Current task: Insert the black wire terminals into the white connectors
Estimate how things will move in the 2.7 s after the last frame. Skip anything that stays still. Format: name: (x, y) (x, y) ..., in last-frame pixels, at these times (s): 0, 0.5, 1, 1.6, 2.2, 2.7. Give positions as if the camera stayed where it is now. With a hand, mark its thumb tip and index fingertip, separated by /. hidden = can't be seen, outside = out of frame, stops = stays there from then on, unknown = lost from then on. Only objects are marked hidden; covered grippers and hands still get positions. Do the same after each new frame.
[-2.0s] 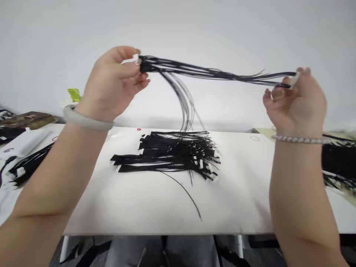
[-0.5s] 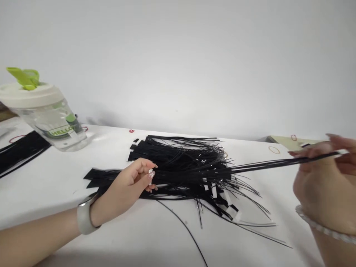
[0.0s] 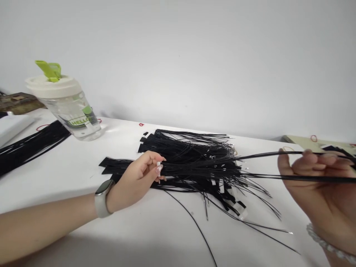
black wire harness with white connectors: (245, 169) (260, 188) (248, 176) (262, 192) (274, 194) (284, 165)
left hand: (161, 166)/(163, 163) (181, 183)/(183, 175) (185, 157)/(177, 163) (181, 175)/(197, 174) (182, 180)/(189, 174) (187, 181)/(207, 172)
right hand: outside/(326, 164) outside/(289, 162) outside/(285, 155) outside/(280, 152) unknown

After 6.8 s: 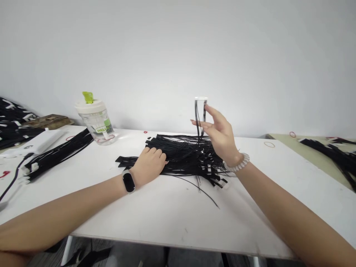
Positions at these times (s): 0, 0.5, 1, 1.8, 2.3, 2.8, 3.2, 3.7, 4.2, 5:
black wire harness with white connectors: (199, 148) (201, 151) (206, 157) (224, 157) (206, 161) (199, 164) (217, 138) (222, 161) (209, 184) (204, 193)
left hand: (167, 161)/(161, 163) (170, 164)/(160, 163) (175, 157)/(166, 160) (184, 161)/(176, 166) (190, 157)/(191, 147) (194, 149)/(191, 157) (180, 131)/(183, 135) (183, 141)/(185, 151) (174, 157)/(176, 169) (173, 164)/(170, 177)
right hand: (205, 125)/(207, 105) (209, 124)/(205, 123) (208, 142)/(210, 138) (257, 124)/(252, 125) (210, 151)/(210, 157) (198, 158)/(194, 158) (232, 131)/(226, 131) (199, 175)/(199, 178) unknown

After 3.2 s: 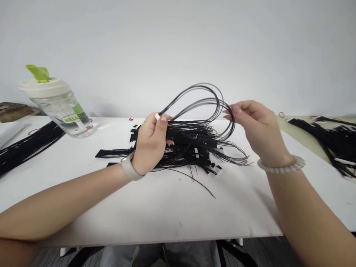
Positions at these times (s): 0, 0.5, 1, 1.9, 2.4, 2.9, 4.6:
black wire harness with white connectors: (214, 122) (219, 150) (205, 177) (199, 187) (199, 184) (199, 185) (196, 201)
left hand: (168, 116)/(172, 121) (173, 129)/(176, 140) (163, 148)/(166, 162) (163, 156)/(160, 171) (162, 152)/(165, 166) (163, 153)/(166, 171) (167, 162)/(166, 180)
right hand: (231, 113)/(224, 113) (193, 167)/(193, 170) unknown

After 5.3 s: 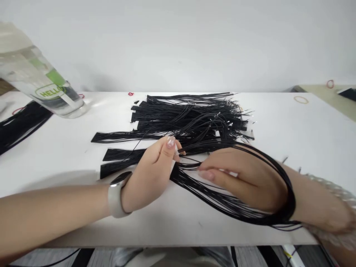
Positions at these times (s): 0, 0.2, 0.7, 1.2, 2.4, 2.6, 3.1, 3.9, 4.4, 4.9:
black wire harness with white connectors: (239, 202) (239, 212) (236, 194) (232, 197) (230, 212) (231, 212) (239, 207) (235, 197) (240, 214) (241, 220)
left hand: (173, 138)/(179, 153) (179, 143)/(181, 160) (180, 142)/(182, 160) (180, 143)/(182, 166) (188, 156)/(185, 177) (188, 158)/(182, 180) (182, 143)/(179, 165) (172, 131)/(174, 152) (176, 139)/(180, 154) (177, 145)/(181, 158)
right hand: (205, 171)/(219, 181) (192, 173)/(197, 186) (231, 160)/(236, 167) unknown

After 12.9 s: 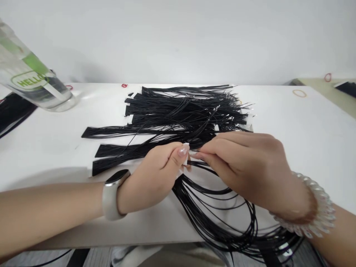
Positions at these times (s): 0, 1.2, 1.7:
black wire harness with white connectors: (222, 211) (224, 220) (238, 194)
left hand: (187, 145)/(183, 169) (197, 155)/(187, 178) (168, 123)/(172, 146)
right hand: (204, 155)/(204, 156) (209, 158)/(218, 170) (240, 168)/(279, 173)

